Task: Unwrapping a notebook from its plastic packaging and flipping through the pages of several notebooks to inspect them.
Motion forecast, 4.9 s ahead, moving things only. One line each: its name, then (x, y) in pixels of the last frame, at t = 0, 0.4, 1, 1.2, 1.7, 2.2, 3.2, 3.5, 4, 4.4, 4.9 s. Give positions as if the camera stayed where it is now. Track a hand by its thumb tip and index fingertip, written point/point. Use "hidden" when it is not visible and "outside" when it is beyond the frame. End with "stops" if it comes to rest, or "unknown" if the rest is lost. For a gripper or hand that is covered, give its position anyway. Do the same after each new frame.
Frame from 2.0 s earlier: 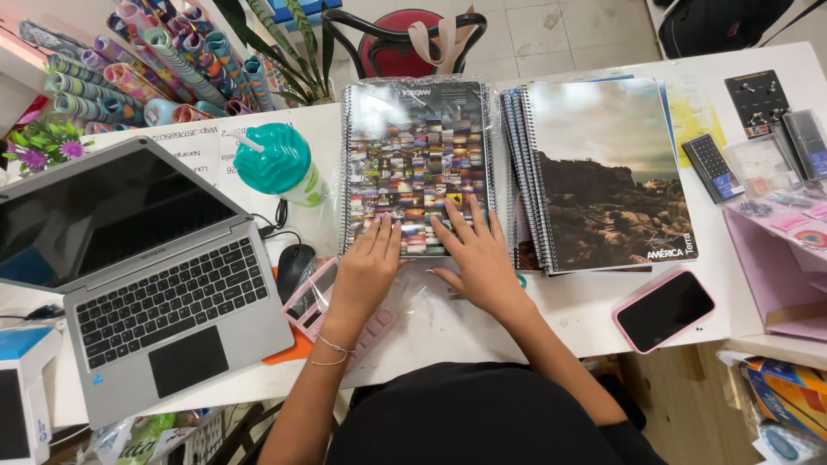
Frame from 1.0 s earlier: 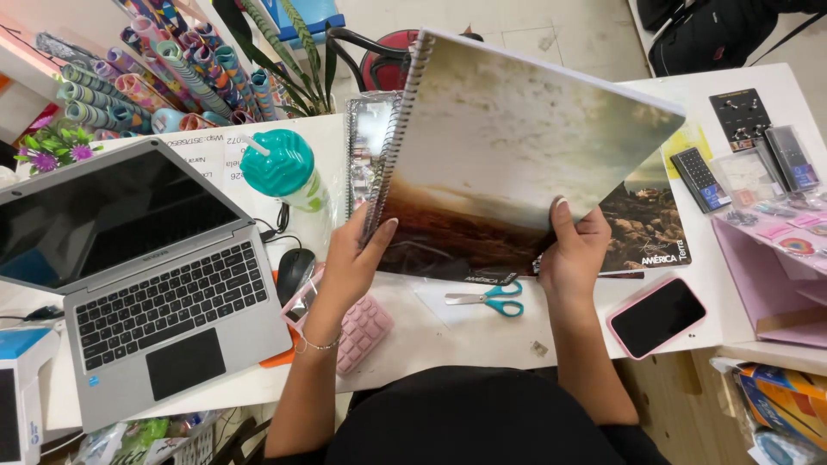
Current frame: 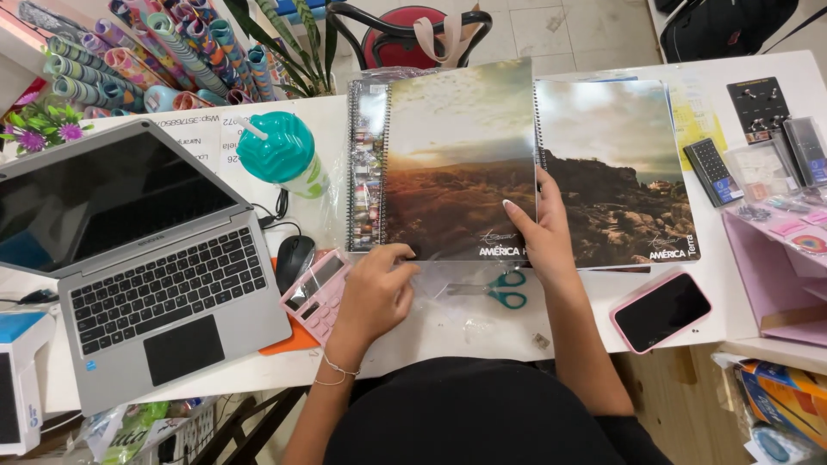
spiral notebook with sunset cover: (460, 165) (457, 167) (439, 158) (439, 156) (457, 189) (458, 186) (435, 200) (435, 202) (451, 206) (501, 198) (607, 189)
left hand: (405, 279)/(416, 275) (420, 259)/(410, 278) (467, 200)/(448, 186) (439, 198)/(430, 236) (395, 218)/(409, 211) (392, 222)/(405, 218) (484, 261)/(497, 241) (505, 292)/(507, 268) (417, 240)/(398, 207) (440, 248)/(411, 194) (547, 209)/(544, 159)
right hand: (509, 202)/(527, 160) (503, 204)/(523, 159) (425, 308)/(462, 193) (430, 310)/(450, 192) (564, 217)/(533, 179) (560, 210)/(528, 174) (506, 226)/(508, 190) (492, 233)/(512, 200) (514, 230)/(526, 200) (590, 224)/(597, 193) (676, 219)/(694, 194)

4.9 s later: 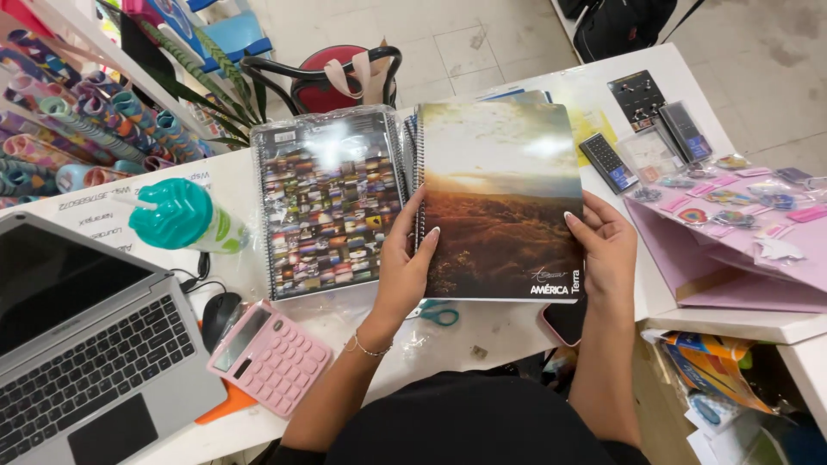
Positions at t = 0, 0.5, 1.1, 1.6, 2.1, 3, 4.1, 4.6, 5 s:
spiral notebook with sunset cover: (499, 201) (525, 188) (514, 178) (521, 179) (516, 169) stops
spiral notebook with stormy sky cover: (331, 207) (331, 207) (331, 207) (331, 207) (341, 199) (401, 233) (398, 214) (374, 225) (392, 220)
left hand: (436, 232)/(423, 187) (504, 225)/(507, 194) (487, 226)/(475, 192) (411, 239)/(397, 207) (361, 286)/(347, 246) (246, 266)/(216, 228) (411, 296)/(367, 243) (382, 255)/(367, 233) (324, 251)/(338, 237)
right hand: (569, 218)/(581, 192) (598, 185)/(618, 160) (573, 184)/(583, 161) (480, 227)/(483, 188) (389, 274)/(376, 246) (418, 247)/(450, 273) (424, 233)/(417, 190) (390, 296)/(358, 222) (436, 247)/(396, 200)

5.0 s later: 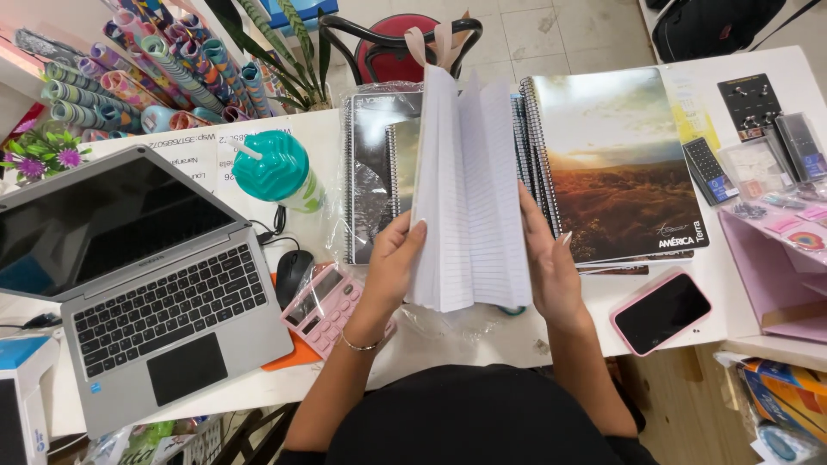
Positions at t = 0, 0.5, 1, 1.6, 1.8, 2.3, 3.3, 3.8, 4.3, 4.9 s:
spiral notebook with stormy sky cover: (463, 200) (467, 200) (469, 200) (444, 208) (444, 209) (448, 207) (522, 211) (626, 180) (617, 161) (641, 165)
left hand: (421, 222)/(432, 210) (408, 222)/(421, 209) (419, 228)/(432, 211) (515, 312)/(521, 245) (515, 321)/(517, 253) (426, 259)/(408, 219) (453, 247)/(436, 207) (601, 200)/(611, 185) (608, 202)/(568, 158) (466, 231)/(430, 188)
right hand: (574, 233)/(514, 179) (575, 217)/(532, 179) (573, 214)/(532, 177) (540, 222)/(522, 193) (505, 238)/(522, 196) (508, 237)/(525, 194) (590, 259)/(647, 178) (701, 185)/(723, 161) (652, 184)/(675, 152) (563, 228)/(556, 197)

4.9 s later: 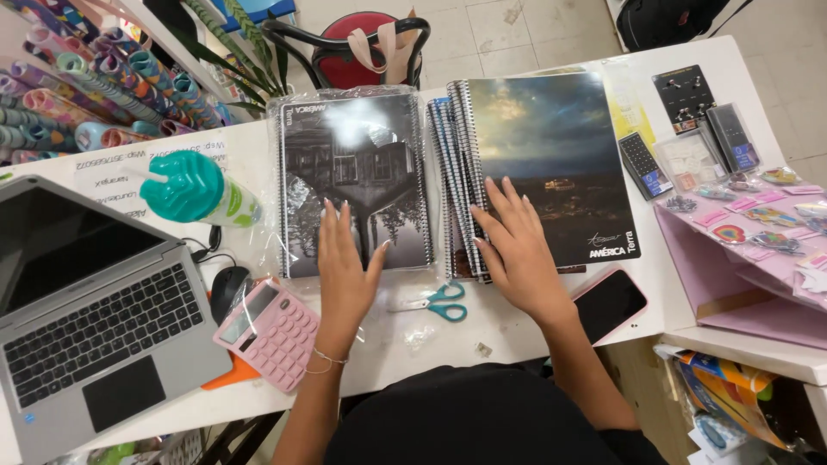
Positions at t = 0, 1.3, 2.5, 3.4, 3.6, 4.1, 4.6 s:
spiral notebook with black-and-white cabin cover: (355, 185) (365, 182) (462, 244) (450, 289) (433, 275) (430, 248) (407, 227)
left hand: (386, 245)/(345, 203) (348, 267)/(330, 263) (330, 316)/(338, 322) (387, 319)/(419, 327) (373, 335)/(411, 328) (439, 445)/(475, 379) (431, 386)/(438, 307)
right hand: (476, 239)/(467, 208) (382, 284)/(379, 239) (477, 350)/(611, 341) (476, 415)/(533, 386) (393, 455)/(480, 364) (446, 402)/(450, 319) (443, 288)/(427, 263)

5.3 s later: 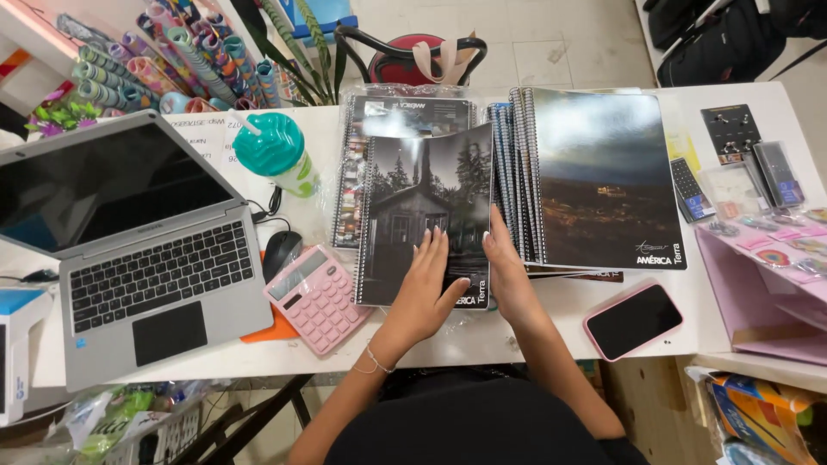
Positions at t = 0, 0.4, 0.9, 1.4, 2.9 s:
spiral notebook with black-and-white cabin cover: (425, 220) (403, 206) (411, 199) (417, 213) (413, 209)
left hand: (472, 281)/(448, 236) (429, 204)/(446, 218) (402, 192)/(407, 213) (376, 199)/(395, 206) (432, 227)/(422, 214)
right hand: (487, 237)/(495, 208) (428, 281)/(417, 221) (434, 244)/(437, 205) (483, 234)/(489, 203) (476, 229)/(478, 206)

